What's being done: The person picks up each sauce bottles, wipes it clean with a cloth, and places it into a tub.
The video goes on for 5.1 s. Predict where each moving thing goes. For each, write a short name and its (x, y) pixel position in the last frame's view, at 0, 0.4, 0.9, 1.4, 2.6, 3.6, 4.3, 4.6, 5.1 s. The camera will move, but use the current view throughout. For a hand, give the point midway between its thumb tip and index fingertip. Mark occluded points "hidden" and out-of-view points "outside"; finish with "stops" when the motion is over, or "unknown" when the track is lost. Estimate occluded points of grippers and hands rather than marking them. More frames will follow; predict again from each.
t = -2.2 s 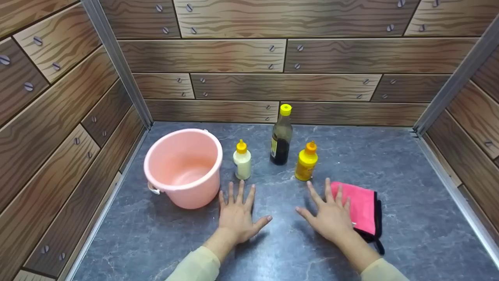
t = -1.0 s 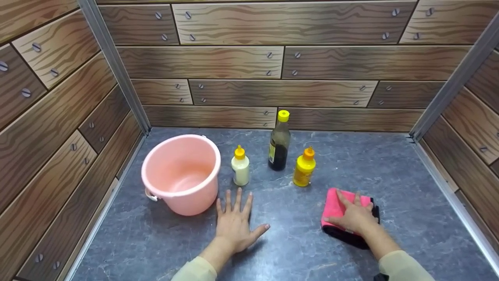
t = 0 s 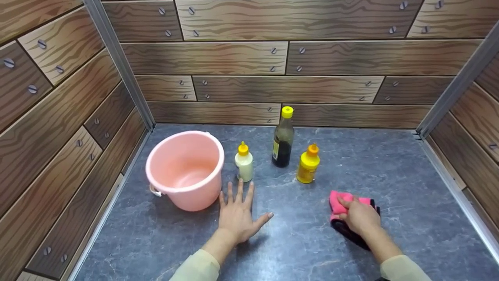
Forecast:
pink cloth with black edging: (349, 212) (346, 211) (341, 212) (327, 209) (315, 209) (300, 208) (285, 202) (280, 197) (275, 195)
cream sauce bottle with orange nozzle: (244, 164) (244, 164) (244, 164) (244, 164) (254, 169) (267, 189) stops
right hand: (347, 203) (345, 208) (345, 211) (330, 205) (315, 206) (304, 209) (289, 208) (285, 203) (280, 200)

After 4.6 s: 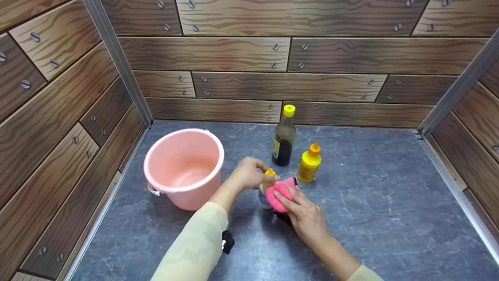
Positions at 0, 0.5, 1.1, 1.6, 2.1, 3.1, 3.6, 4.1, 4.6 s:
pink cloth with black edging: (281, 197) (276, 195) (273, 195) (272, 196) (272, 199) (276, 210) stops
right hand: (285, 203) (280, 200) (279, 200) (278, 202) (277, 203) (277, 214) (277, 215) (279, 217) (282, 216)

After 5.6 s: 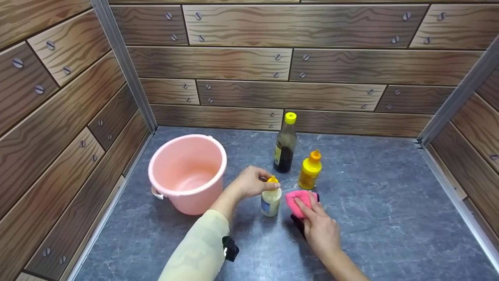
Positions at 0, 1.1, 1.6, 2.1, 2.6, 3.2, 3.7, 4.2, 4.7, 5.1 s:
pink cloth with black edging: (301, 208) (288, 206) (283, 203) (279, 201) (277, 201) (276, 202) (276, 202) (277, 204) (277, 206) (278, 211)
right hand: (305, 209) (293, 213) (289, 210) (286, 208) (283, 208) (281, 209) (282, 209) (284, 211) (284, 213) (283, 219)

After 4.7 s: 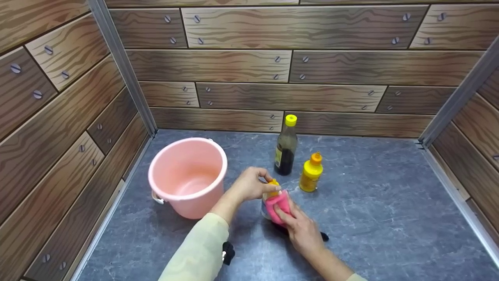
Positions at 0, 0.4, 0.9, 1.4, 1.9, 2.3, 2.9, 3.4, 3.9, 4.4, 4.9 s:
pink cloth with black edging: (278, 209) (280, 214) (280, 216) (281, 218) (285, 220) (287, 222) (300, 218) (303, 211) (302, 211) (301, 211) (297, 211)
right hand: (285, 216) (285, 223) (284, 224) (285, 225) (287, 228) (290, 229) (300, 221) (306, 214) stops

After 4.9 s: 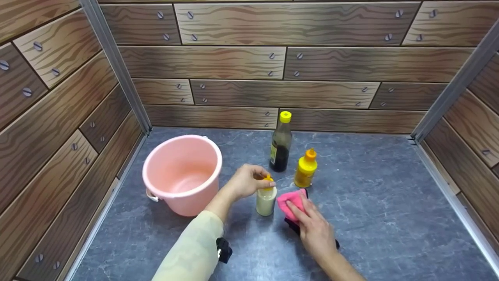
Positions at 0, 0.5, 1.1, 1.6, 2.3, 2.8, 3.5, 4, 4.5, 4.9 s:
pink cloth with black edging: (292, 207) (287, 205) (279, 203) (274, 200) (272, 199) (271, 199) (271, 201) stops
right hand: (299, 213) (293, 211) (285, 209) (279, 207) (277, 207) (278, 207) (276, 208) (277, 210) stops

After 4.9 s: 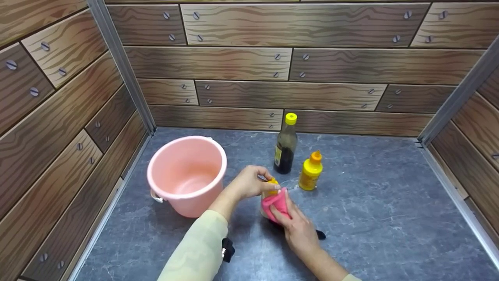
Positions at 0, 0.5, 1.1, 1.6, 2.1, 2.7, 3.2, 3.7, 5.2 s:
pink cloth with black edging: (276, 207) (276, 209) (279, 216) (281, 218) (284, 219) (288, 220) (301, 218) (302, 209) (288, 212)
right hand: (282, 215) (282, 216) (283, 224) (283, 226) (285, 227) (289, 228) (299, 222) (307, 215) (295, 219)

